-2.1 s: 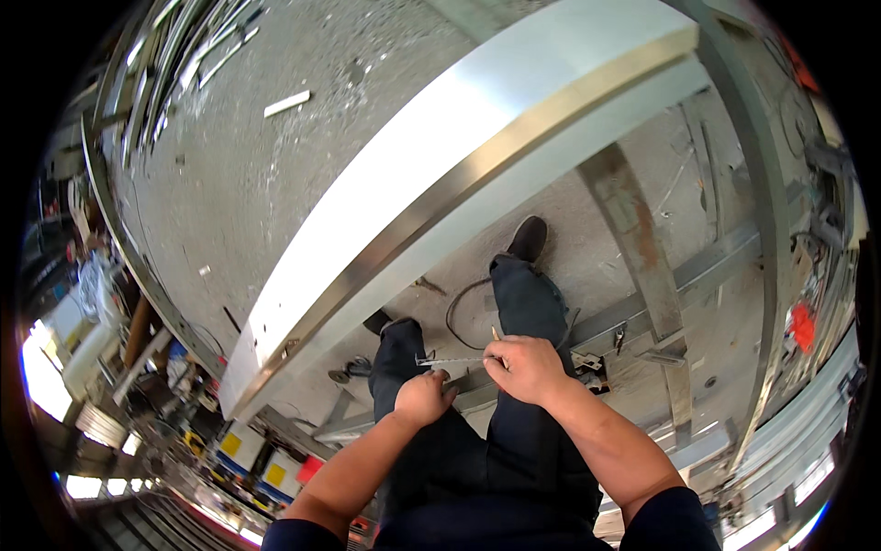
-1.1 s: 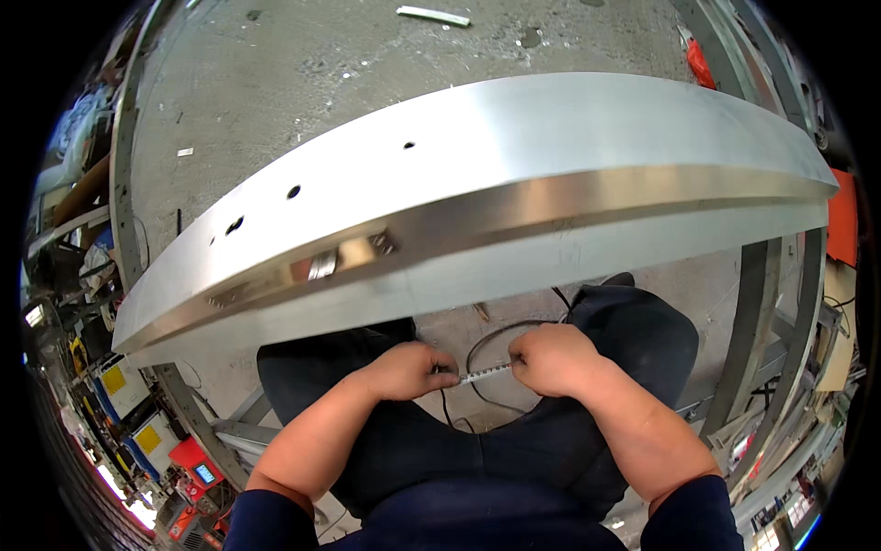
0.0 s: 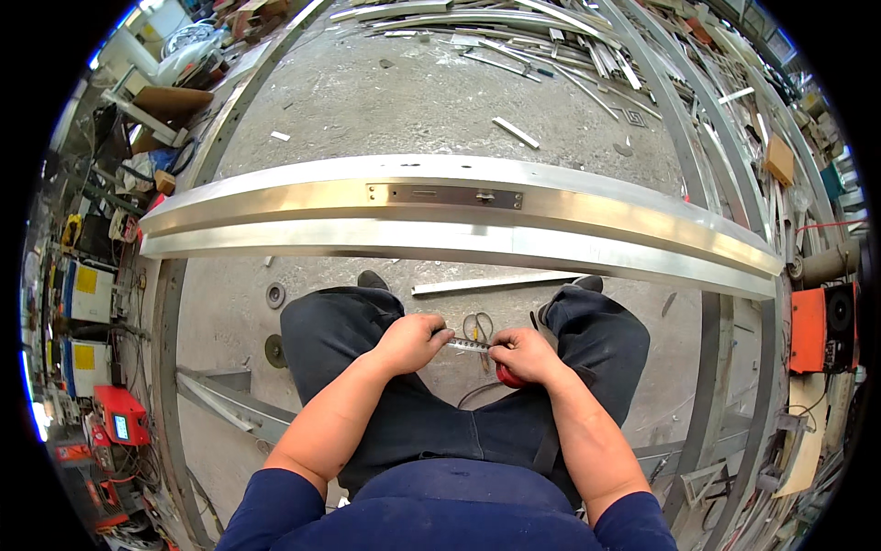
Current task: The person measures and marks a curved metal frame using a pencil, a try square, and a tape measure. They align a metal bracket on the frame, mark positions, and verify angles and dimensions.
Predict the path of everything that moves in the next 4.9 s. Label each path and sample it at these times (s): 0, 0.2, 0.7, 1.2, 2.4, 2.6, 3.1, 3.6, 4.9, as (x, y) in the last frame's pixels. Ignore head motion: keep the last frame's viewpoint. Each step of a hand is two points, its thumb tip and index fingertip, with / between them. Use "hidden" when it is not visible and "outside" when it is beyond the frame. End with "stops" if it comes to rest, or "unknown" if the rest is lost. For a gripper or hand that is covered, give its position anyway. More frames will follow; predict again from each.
red tape measure: (508, 373) (509, 365) (500, 352) (501, 357) (506, 364) (492, 384) (599, 431) (676, 461) hidden
wooden pencil: hidden hidden hidden hidden hidden hidden (669, 446) (670, 462) (589, 231)
slotted metal bracket plate: hidden hidden hidden hidden hidden hidden (626, 460) (626, 460) (495, 250)
left hand: (454, 335)/(440, 337) (462, 326)/(449, 328) (463, 317)/(450, 322) (463, 320)/(449, 322) (462, 322)/(452, 323) (433, 297)/(437, 298) (449, 302)/(445, 311) (447, 316)/(440, 320) (438, 269)/(440, 241)
right hand: (493, 353)/(493, 349) (494, 347)/(496, 345) (487, 339)/(490, 339) (487, 341)/(490, 340) (484, 344)/(485, 341) (484, 359)/(481, 356) (650, 448)/(657, 446) (655, 460)/(667, 457) (568, 240)/(561, 235)

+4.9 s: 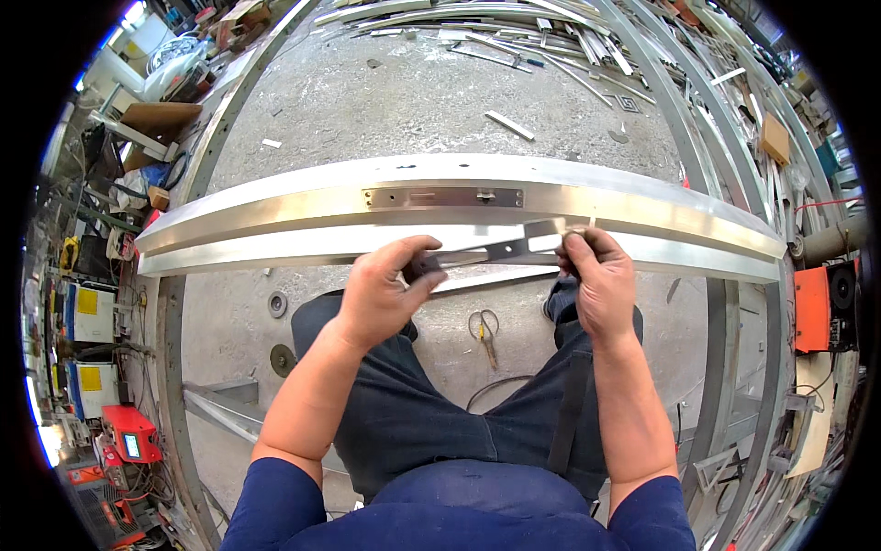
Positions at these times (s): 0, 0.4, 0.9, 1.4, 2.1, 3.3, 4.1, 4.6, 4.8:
wooden pencil: (591, 227) (544, 189) (524, 181) (521, 180) (613, 231) (630, 279) (632, 455) (641, 460) (641, 460)
slotted metal bracket plate: (496, 252) (468, 201) (454, 198) (450, 196) (452, 195) (452, 195) stops
left hand: (437, 276)/(438, 247) (409, 216)/(414, 191) (399, 213)/(407, 191) (399, 212)/(404, 194) (398, 210)/(402, 194) (398, 209)/(402, 193) (379, 201)/(386, 185) (373, 197)/(380, 183) (381, 198)/(388, 183)
right hand: (570, 237)/(562, 233) (517, 214)/(526, 189) (505, 216)/(509, 194) (505, 215)/(506, 192) (598, 217)/(597, 205) (619, 270)/(610, 266) (619, 459)/(627, 456) (642, 458)/(664, 446) (655, 459)/(671, 437)

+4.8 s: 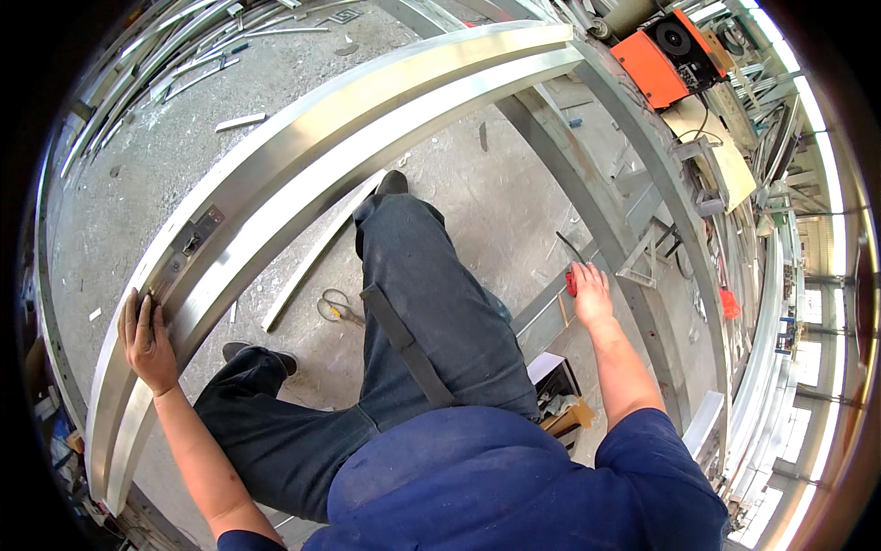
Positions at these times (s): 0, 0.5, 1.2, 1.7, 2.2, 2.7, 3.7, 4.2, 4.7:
red tape measure: (573, 282) (594, 243) outside outside (395, 251) (490, 172) (502, 54) (404, 100) (180, 298)
right hand: (576, 291)/(574, 262) (615, 237)/(597, 213) outside outside (438, 225)/(414, 203) (507, 141)/(483, 146) (509, 48)/(502, 45) (421, 87)/(406, 84) (216, 248)/(192, 265)

